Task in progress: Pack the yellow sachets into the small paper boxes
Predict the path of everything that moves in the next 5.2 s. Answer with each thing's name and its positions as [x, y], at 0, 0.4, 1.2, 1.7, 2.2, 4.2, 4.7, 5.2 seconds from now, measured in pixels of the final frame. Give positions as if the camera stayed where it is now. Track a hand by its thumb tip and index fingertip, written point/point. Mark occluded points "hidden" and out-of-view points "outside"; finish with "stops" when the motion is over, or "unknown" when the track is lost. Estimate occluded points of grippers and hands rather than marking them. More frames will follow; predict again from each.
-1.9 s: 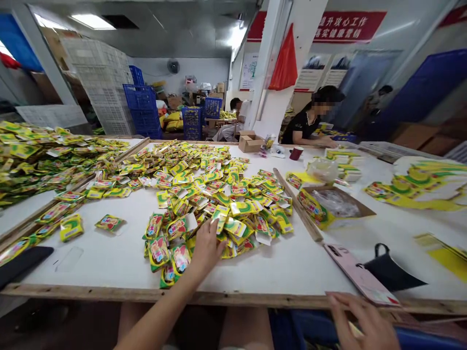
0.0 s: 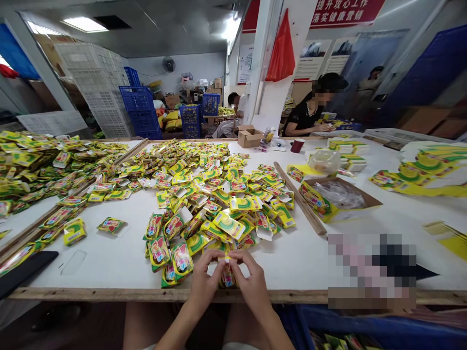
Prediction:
small yellow-green paper box: [182, 260] [182, 260] [182, 263] [217, 271] [216, 267] hidden hidden hidden
small yellow-green paper box: hidden hidden hidden hidden hidden [212, 234] [228, 264] [229, 267]
left hand: [224, 260]/[226, 258] [224, 265]/[229, 261] [184, 278]/[178, 265] [211, 267]/[212, 254] [212, 257]/[214, 250] [215, 235]/[225, 229] [222, 263]/[218, 246] [223, 265]/[226, 255]
right hand: [233, 259]/[229, 257] [232, 262]/[228, 259] [219, 273]/[216, 273] [225, 267]/[226, 254] [225, 250]/[222, 254] unknown

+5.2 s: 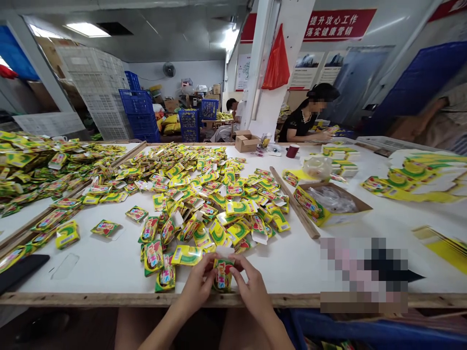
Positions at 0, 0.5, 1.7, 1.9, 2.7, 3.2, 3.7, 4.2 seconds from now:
small yellow-green paper box: [188, 256] [188, 256] [196, 258] [190, 248] [211, 272] stops
left hand: [217, 269]/[220, 259] [216, 267]/[222, 262] [193, 266]/[200, 247] [193, 256]/[195, 241] [210, 268]/[211, 257] [209, 263]/[210, 255] stops
right hand: [232, 266]/[227, 258] [228, 266]/[223, 262] [305, 284]/[302, 277] unknown

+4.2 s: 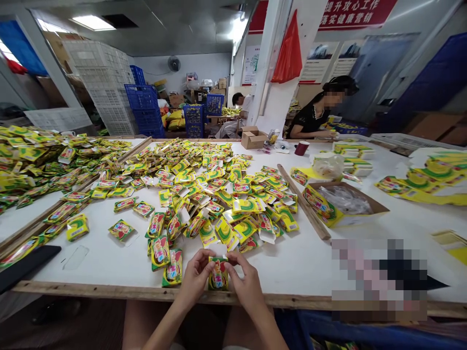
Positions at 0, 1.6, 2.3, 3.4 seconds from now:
small yellow-green paper box: [173, 268] [173, 268] [175, 263] [215, 271]
left hand: [215, 261]/[215, 255] [214, 268]/[218, 262] [179, 266]/[171, 252] [209, 268]/[204, 251]

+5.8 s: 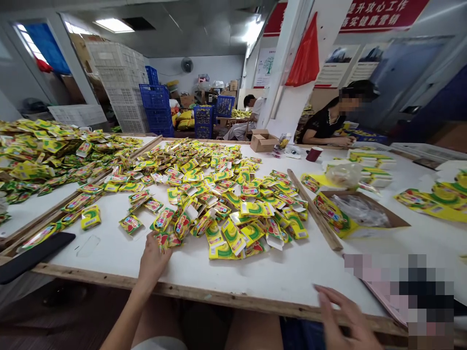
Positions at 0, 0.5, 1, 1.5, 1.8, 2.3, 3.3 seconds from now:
small yellow-green paper box: [163, 241] [216, 268] [218, 269] [219, 271] [219, 274] hidden hidden
small yellow-green paper box: hidden [178, 264] [178, 264] [178, 264] [178, 264] [193, 265] [210, 266]
left hand: [167, 246]/[156, 233] [212, 268]/[209, 251] [213, 259]/[216, 251] [217, 260]/[219, 257] [215, 268]/[220, 265] [190, 274]/[194, 252] [206, 268]/[205, 251]

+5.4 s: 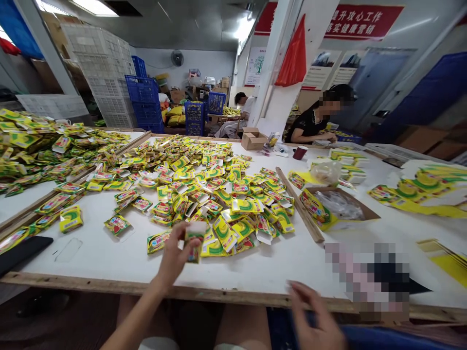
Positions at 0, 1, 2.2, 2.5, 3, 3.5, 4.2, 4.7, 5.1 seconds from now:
small yellow-green paper box: [194, 243] [208, 272] hidden hidden hidden hidden hidden hidden hidden
small yellow-green paper box: [159, 242] [159, 242] [172, 248] [198, 262] [207, 271] [208, 270] [226, 274] hidden hidden
small yellow-green paper box: hidden hidden hidden hidden [194, 223] [194, 223] [194, 223] [201, 227] [209, 267]
left hand: [196, 239]/[189, 225] [205, 262]/[208, 259] [174, 254]/[168, 236] [201, 270]/[189, 247] [204, 261]/[207, 256] [206, 258]/[208, 254] [202, 256]/[205, 245] [195, 230]/[194, 217] [203, 265]/[206, 252]
right hand: [270, 290]/[269, 279] [215, 262]/[213, 260] [282, 293]/[283, 288] [211, 266]/[215, 256] [218, 259]/[214, 258] [216, 258]/[213, 257] [239, 268]/[234, 267] [282, 285]/[281, 280] [219, 258]/[218, 248]

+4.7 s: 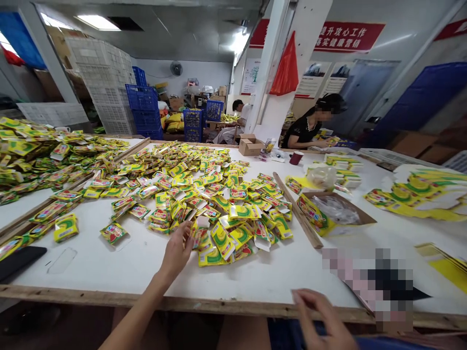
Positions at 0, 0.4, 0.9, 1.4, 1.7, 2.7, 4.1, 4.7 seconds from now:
small yellow-green paper box: [198, 233] [206, 275] [208, 277] [208, 276] [208, 280] hidden hidden hidden
small yellow-green paper box: [223, 241] [223, 241] [223, 241] [223, 241] [223, 241] [217, 238] [217, 282] [218, 278]
left hand: [193, 237]/[192, 223] [200, 273]/[204, 259] [204, 267]/[208, 260] [205, 261]/[205, 259] [204, 270]/[208, 268] [217, 237]/[220, 238] [213, 274]/[217, 269] [214, 264]/[216, 265]
right hand: [280, 291]/[279, 287] [217, 265]/[215, 255] [218, 264]/[215, 258] [214, 260]/[212, 261] [214, 269]/[212, 268] [301, 311]/[299, 305] [224, 272]/[219, 267] [224, 264]/[221, 265]

